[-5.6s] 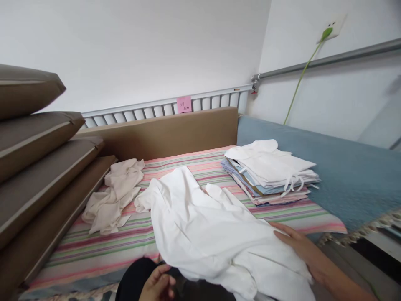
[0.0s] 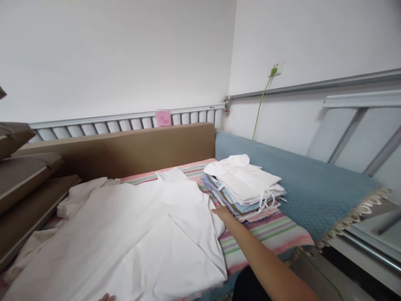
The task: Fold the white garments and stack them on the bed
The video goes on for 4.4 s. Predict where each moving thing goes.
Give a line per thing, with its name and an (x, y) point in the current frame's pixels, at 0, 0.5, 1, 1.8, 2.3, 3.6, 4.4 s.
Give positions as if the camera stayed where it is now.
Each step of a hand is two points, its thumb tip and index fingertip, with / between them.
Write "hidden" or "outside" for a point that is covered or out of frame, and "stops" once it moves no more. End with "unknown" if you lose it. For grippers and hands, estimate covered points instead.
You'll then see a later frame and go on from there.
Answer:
white shirt: hidden (142, 249) (126, 246) (139, 225) (138, 224) (137, 229) (141, 225)

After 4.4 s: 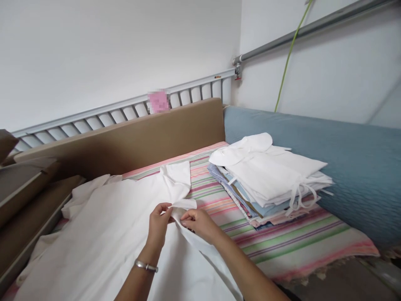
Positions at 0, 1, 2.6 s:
white shirt: (128, 238) (138, 235) (131, 262)
left hand: (174, 206)/(171, 206) (200, 182)/(196, 173) outside
right hand: (183, 223)/(181, 223) (220, 215)/(218, 215) (223, 243)/(223, 246)

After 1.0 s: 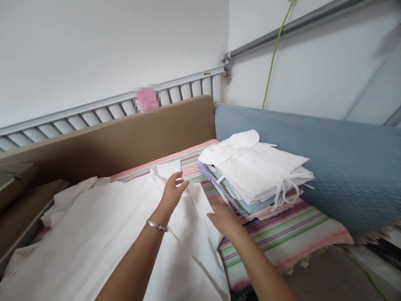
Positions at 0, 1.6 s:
white shirt: (122, 242) (118, 270)
left hand: (188, 183)/(184, 173) outside
right hand: (209, 214)/(208, 215) (212, 243)/(212, 246)

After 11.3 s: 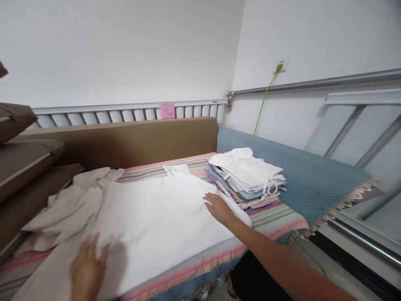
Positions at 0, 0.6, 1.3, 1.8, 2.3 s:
white shirt: (150, 222) (144, 223) stops
left hand: (108, 246)/(102, 234) (191, 267)/(195, 241) (190, 265)/(193, 240) (191, 266)/(195, 241) (183, 245)/(184, 228)
right hand: (207, 203)/(202, 199) (204, 228)/(205, 232) (193, 214)/(196, 212) (201, 177)/(206, 179) unknown

